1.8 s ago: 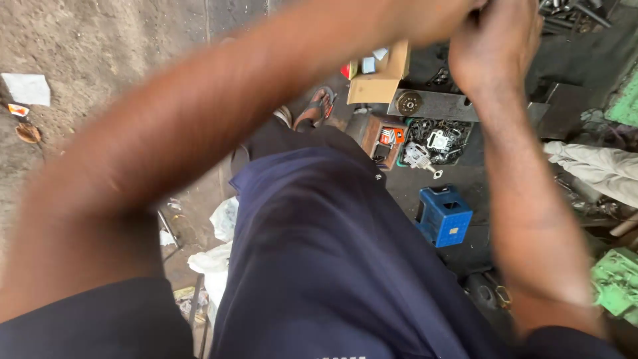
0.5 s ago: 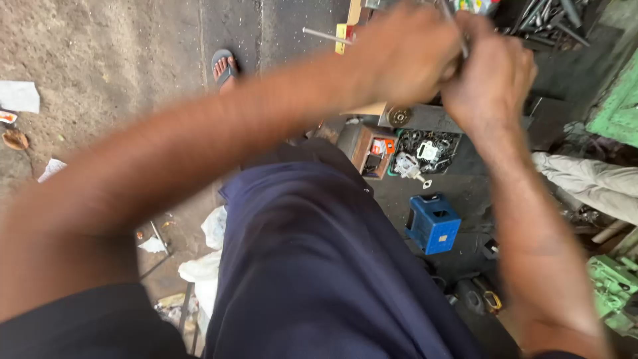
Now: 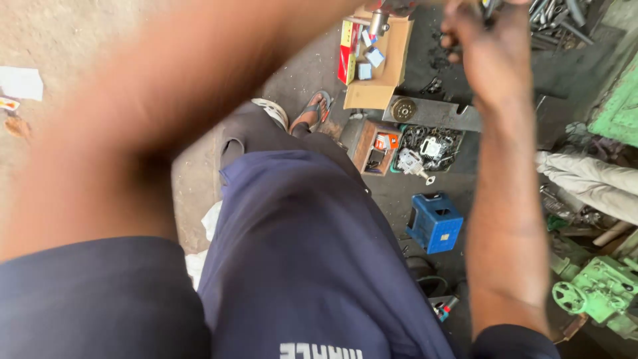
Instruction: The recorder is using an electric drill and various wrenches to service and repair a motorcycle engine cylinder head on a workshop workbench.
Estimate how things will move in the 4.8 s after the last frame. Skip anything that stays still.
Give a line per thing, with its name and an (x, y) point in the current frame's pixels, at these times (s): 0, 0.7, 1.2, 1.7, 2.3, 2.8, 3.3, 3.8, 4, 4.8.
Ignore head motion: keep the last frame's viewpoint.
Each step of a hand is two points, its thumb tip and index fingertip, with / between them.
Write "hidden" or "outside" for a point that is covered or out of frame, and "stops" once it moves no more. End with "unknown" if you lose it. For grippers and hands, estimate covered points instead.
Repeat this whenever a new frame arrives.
steel T-handle wrench: (486, 10) (461, 2) (464, 14) (490, 10) (481, 12) (479, 28) (501, 30) (466, 35) (471, 46) (474, 53)
right hand: (476, 30)/(499, 6) (483, 46)/(483, 19) (452, 37)/(469, 20) (467, 21)/outside (473, 16)/(487, 19) (494, 16)/(467, 28) (548, 16)/(489, 7) (460, 41)/(473, 19) (454, 64)/(461, 64) (471, 76)/(548, 17)

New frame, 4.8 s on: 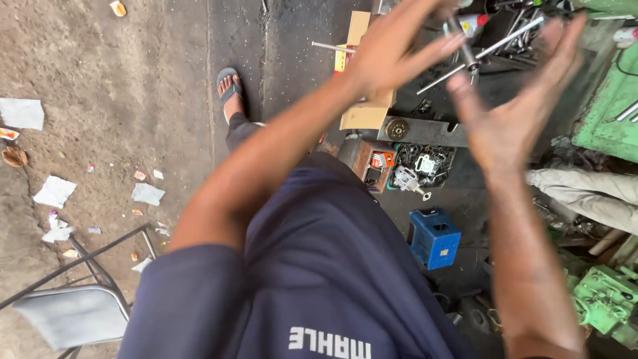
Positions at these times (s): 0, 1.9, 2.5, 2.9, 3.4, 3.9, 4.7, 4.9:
steel T-handle wrench: (466, 54) (466, 40) (442, 47) (424, 52) (426, 43) (444, 63) (432, 47) (419, 32)
right hand: (464, 77)/(536, 16) (458, 15)/(449, 22) (431, 32)/outside (420, 44)/outside (412, 50)/(428, 35) (449, 26)/(446, 32) (430, 46)/(441, 37) (425, 48)/(437, 33)

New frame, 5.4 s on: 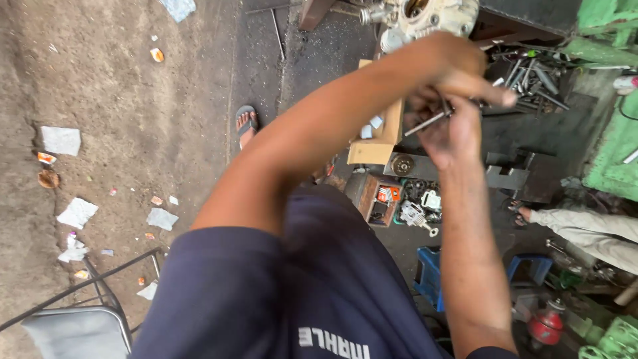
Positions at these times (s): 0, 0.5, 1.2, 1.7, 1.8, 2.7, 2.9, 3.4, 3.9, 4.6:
steel T-handle wrench: (443, 108) (440, 106) (448, 104) (440, 99) (440, 105) (447, 99) (435, 101) (439, 105) (435, 112) (451, 118)
left hand: (485, 99)/(457, 90) (438, 121)/(437, 69) (504, 92)/(496, 61) (439, 93)/(459, 76) (442, 98)/(458, 82) (447, 130)/(432, 73) (431, 121)/(433, 72) (437, 127)/(443, 82) (434, 97)/(450, 75) (444, 115)/(445, 72)
right hand: (442, 93)/(433, 88) (446, 103)/(453, 73) (450, 102)/(460, 82) (448, 112)/(458, 104) (443, 115)/(454, 104) (451, 110)/(453, 71) (444, 109)/(447, 92) (446, 116)/(452, 106) (441, 108)/(450, 106) (458, 133)/(511, 97)

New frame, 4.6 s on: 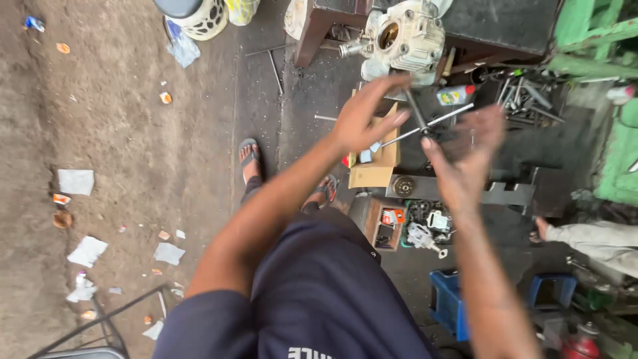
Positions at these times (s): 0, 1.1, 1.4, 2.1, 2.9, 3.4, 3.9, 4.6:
steel T-handle wrench: (420, 120) (411, 132) (413, 110) (382, 124) (388, 128) (391, 123) (386, 126) (418, 113)
left hand: (413, 117)/(413, 76) (462, 124)/(439, 109) (400, 118)/(400, 73) (438, 105)/(410, 102) (365, 106)/(382, 87) (452, 114)/(457, 105) (359, 109)/(362, 80) (456, 85)/(463, 53)
right hand: (426, 133)/(473, 96) (423, 119)/(413, 110) (441, 120)/(473, 80) (344, 125)/(348, 116) (389, 140)/(403, 133) (406, 112)/(400, 101) (393, 143)/(395, 125) (397, 114)/(414, 95)

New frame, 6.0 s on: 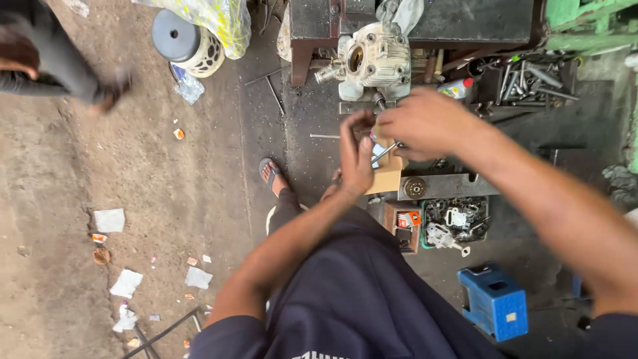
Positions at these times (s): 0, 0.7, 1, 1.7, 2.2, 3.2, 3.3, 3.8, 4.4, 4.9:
steel T-handle wrench: (393, 142) (379, 127) (399, 148) (393, 156) (395, 136) (377, 124) (387, 147) (387, 148) (385, 124) (378, 135)
left hand: (370, 136)/(364, 112) (477, 154)/(483, 137) (398, 114)/(395, 85) (452, 132)/(460, 115) (362, 107)/(365, 85) (468, 112)/(470, 84) (397, 110)/(397, 89) (398, 90)/(404, 79) (337, 97)/(340, 97) (346, 100)/(343, 87)
right hand: (391, 152)/(383, 130) (377, 159)/(382, 142) (430, 152)/(456, 110) (366, 156)/(368, 151) (426, 137)/(450, 103) (407, 149)/(435, 125) (404, 147)/(435, 115) (371, 156)/(371, 145) (376, 151)/(400, 115) (380, 129)/(384, 130)

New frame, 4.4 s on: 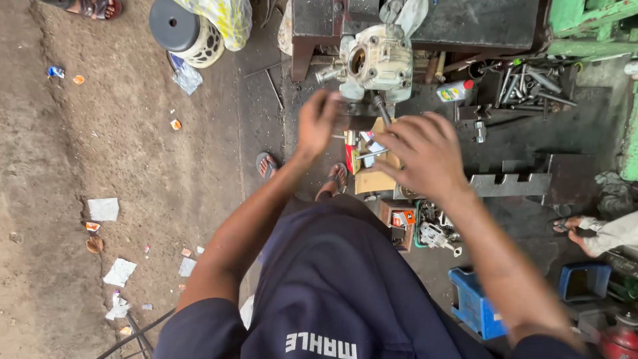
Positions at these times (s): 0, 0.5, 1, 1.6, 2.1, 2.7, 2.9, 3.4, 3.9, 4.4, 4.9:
steel T-handle wrench: (389, 130) (382, 140) (375, 143) (380, 157) (387, 156) (402, 173) (400, 169) (406, 163) (419, 177) (403, 167) (422, 171)
left hand: (343, 99)/(346, 99) (352, 102)/(350, 89) (346, 101)/(352, 97) (344, 102)/(352, 108) (346, 105)/(357, 107) (351, 105)/(359, 104) (355, 104)/(363, 104) (356, 107)/(360, 108) (353, 111)/(366, 103) (355, 110)/(366, 104) (354, 103)/(364, 95)
right hand: (379, 156)/(405, 121) (384, 133)/(388, 135) (395, 159)/(394, 156) (406, 145)/(399, 144) (378, 149)/(375, 148) (419, 173)/(434, 157) (420, 156)/(416, 146) (399, 158)/(433, 151) (439, 180)/(471, 176) (439, 161)/(409, 144) (454, 173)/(475, 161)

